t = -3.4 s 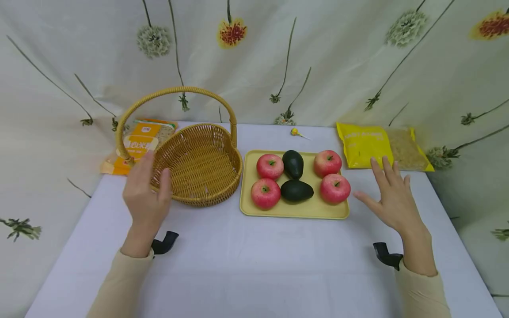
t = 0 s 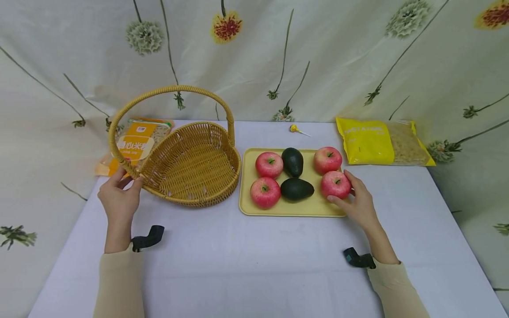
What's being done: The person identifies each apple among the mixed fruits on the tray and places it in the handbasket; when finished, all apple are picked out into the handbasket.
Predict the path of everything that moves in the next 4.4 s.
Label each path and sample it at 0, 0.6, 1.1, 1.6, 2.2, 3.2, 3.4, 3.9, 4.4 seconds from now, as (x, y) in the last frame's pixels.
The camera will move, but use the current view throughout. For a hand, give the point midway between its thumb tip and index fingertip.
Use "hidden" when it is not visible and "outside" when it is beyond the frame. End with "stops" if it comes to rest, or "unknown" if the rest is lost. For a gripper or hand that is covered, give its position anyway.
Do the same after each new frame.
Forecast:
red apple: (336, 185) (333, 184) (334, 185) (334, 184) (319, 172) (213, 144) (198, 142) (178, 149) (177, 152)
right hand: (327, 184) (325, 183) (323, 184) (322, 182) (308, 168) (203, 142) (187, 141) (168, 148) (168, 151)

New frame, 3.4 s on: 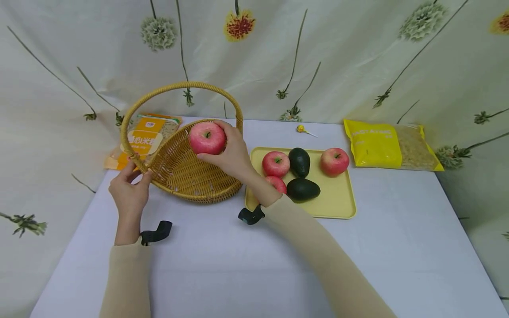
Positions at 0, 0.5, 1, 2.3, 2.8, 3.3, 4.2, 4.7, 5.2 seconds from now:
red apple: (208, 139) (187, 145) (185, 148) (185, 153) stops
right hand: (197, 138) (177, 144) (176, 147) (182, 150) (187, 142) (205, 149) (332, 141) (343, 143) (342, 146)

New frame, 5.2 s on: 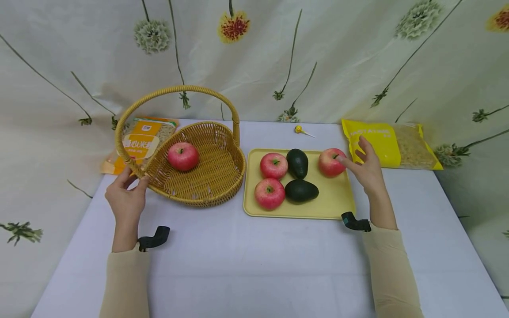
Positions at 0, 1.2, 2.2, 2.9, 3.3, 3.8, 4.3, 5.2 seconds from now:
red apple: (332, 163) (332, 163) (333, 162) (332, 162) (333, 162) (336, 160) (341, 154) (292, 152)
right hand: (340, 146) (332, 152) (326, 155) (324, 157) (324, 158) (327, 156) (333, 149) (282, 149)

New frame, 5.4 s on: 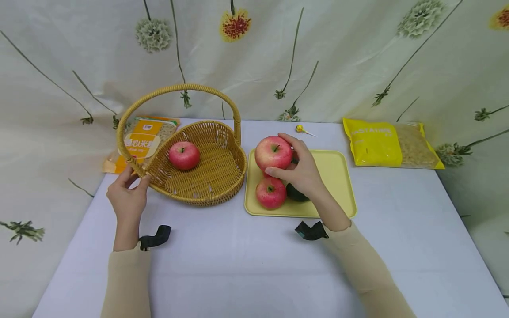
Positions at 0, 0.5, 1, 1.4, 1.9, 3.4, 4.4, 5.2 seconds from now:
red apple: (274, 155) (230, 160) (213, 153) (210, 148) stops
right hand: (262, 150) (219, 156) (203, 151) (201, 146) (200, 145) (200, 144) (211, 152) (272, 176)

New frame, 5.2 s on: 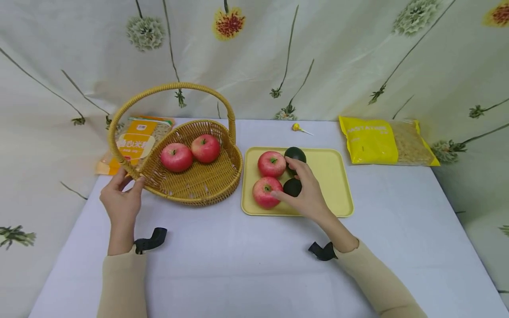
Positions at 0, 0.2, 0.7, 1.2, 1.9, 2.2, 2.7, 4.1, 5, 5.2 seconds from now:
red apple: (267, 193) (267, 193) (267, 193) (267, 193) (268, 192) (268, 192) (268, 191) (261, 169) (207, 165) (197, 167)
right hand: (268, 176) (267, 177) (265, 180) (258, 188) (256, 193) (257, 193) (257, 193) (250, 170) (197, 164) (188, 166)

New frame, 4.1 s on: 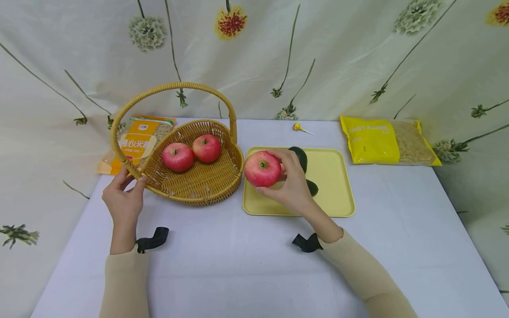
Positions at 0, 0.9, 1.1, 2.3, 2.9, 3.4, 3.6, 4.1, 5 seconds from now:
red apple: (262, 169) (209, 164) (198, 166) (181, 180) stops
right hand: (251, 170) (199, 163) (189, 165) (173, 179) (172, 181) (169, 178) (168, 172) (196, 171) (270, 149)

